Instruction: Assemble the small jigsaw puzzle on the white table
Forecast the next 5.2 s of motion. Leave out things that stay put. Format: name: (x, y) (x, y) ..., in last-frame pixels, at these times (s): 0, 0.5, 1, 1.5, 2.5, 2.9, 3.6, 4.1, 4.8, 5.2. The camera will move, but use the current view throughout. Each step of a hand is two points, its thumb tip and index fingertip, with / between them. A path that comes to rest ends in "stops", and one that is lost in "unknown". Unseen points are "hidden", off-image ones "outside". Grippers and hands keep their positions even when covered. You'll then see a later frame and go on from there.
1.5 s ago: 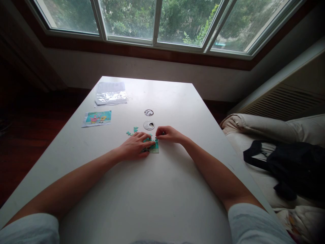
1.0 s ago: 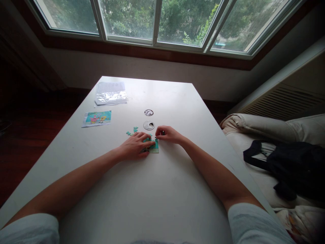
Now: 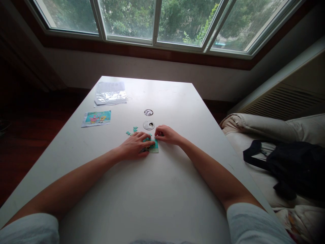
teal jigsaw piece: hidden hidden hidden hidden hidden hidden (166, 131) (164, 131) (156, 134) (155, 135)
right hand: (156, 138)/(157, 137) (156, 139)/(157, 137) (156, 138)/(158, 138) (157, 138)/(155, 137) (166, 132)/(161, 130) (166, 131)/(162, 129) (167, 132)/(167, 131) (167, 131)/(164, 130) (157, 133)/(158, 133) (157, 135)/(156, 135)

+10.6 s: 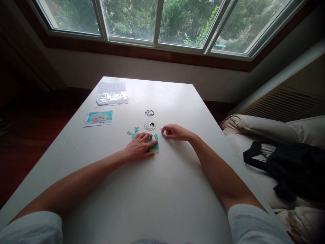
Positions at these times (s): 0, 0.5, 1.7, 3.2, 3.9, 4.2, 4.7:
small cartoon jigsaw puzzle: (148, 145) (148, 145) (148, 145) (150, 144) (155, 143) (159, 141) (162, 140)
left hand: (155, 154)/(158, 142) (155, 154)/(158, 142) (128, 133)/(130, 133) (136, 135)/(139, 135) (144, 131)/(144, 132) (149, 130)/(149, 131) (153, 130)/(155, 129)
right hand: (166, 138)/(163, 135) (166, 129)/(165, 128) (165, 129)/(164, 129) (153, 143)/(151, 138) (158, 137)/(157, 136) (163, 136)/(162, 134) (164, 134)/(163, 133)

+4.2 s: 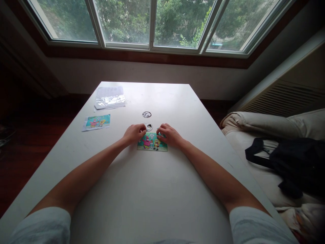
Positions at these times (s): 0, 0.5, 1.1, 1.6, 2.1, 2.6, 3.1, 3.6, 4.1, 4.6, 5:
teal jigsaw piece: hidden hidden (155, 133) (156, 131) (164, 131) (163, 132) (162, 132) (162, 132) (163, 131) (169, 134) (168, 134)
left hand: (145, 131)/(145, 132) (149, 131)/(151, 130) (151, 135)/(152, 131) (152, 135)/(152, 135) (158, 149)/(164, 140) (158, 149)/(163, 140) (158, 149)/(163, 140) (158, 149)/(163, 140) (158, 149)/(163, 140) (158, 149)/(163, 138) (158, 149)/(161, 135)
right hand: (159, 137)/(157, 135) (160, 135)/(158, 134) (157, 133)/(157, 133) (159, 131)/(155, 129) (164, 129)/(163, 129) (163, 132)/(162, 132) (162, 131)/(162, 132) (162, 133)/(162, 132) (163, 132)/(162, 132) (170, 135)/(169, 133) (169, 136)/(168, 133)

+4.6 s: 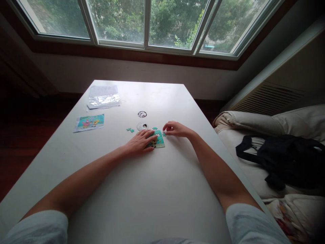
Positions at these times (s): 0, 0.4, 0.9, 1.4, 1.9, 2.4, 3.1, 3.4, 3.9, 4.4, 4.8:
right hand: (166, 134)/(164, 132) (165, 135)/(164, 132) (167, 131)/(166, 131) (160, 133)/(157, 132) (161, 134)/(159, 134) (160, 135)/(159, 135) (160, 133)/(159, 131) (160, 132)/(159, 131) (159, 133)/(158, 131) (160, 132)/(158, 132) (159, 129)/(157, 128)

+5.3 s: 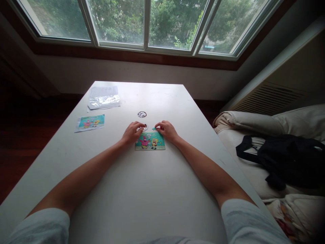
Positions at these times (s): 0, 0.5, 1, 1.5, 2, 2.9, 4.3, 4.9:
teal jigsaw piece: (154, 129) (156, 129) (160, 127) (161, 127) (154, 129) (150, 135) hidden hidden
teal jigsaw piece: (135, 132) (137, 133) (142, 139) (141, 142) hidden hidden hidden hidden
left hand: (143, 128)/(146, 128) (139, 136)/(141, 135) (145, 141)/(146, 138) (152, 160)/(155, 150) (150, 154)/(153, 146) (143, 141)/(148, 139) (141, 142)/(146, 140) (142, 143)/(147, 142)
right hand: (157, 128)/(156, 128) (157, 129)/(156, 130) (161, 128)/(161, 127) (163, 126)/(160, 126) (157, 128)/(155, 128) (152, 138)/(150, 138) (152, 139)/(152, 138) (152, 139)/(152, 138)

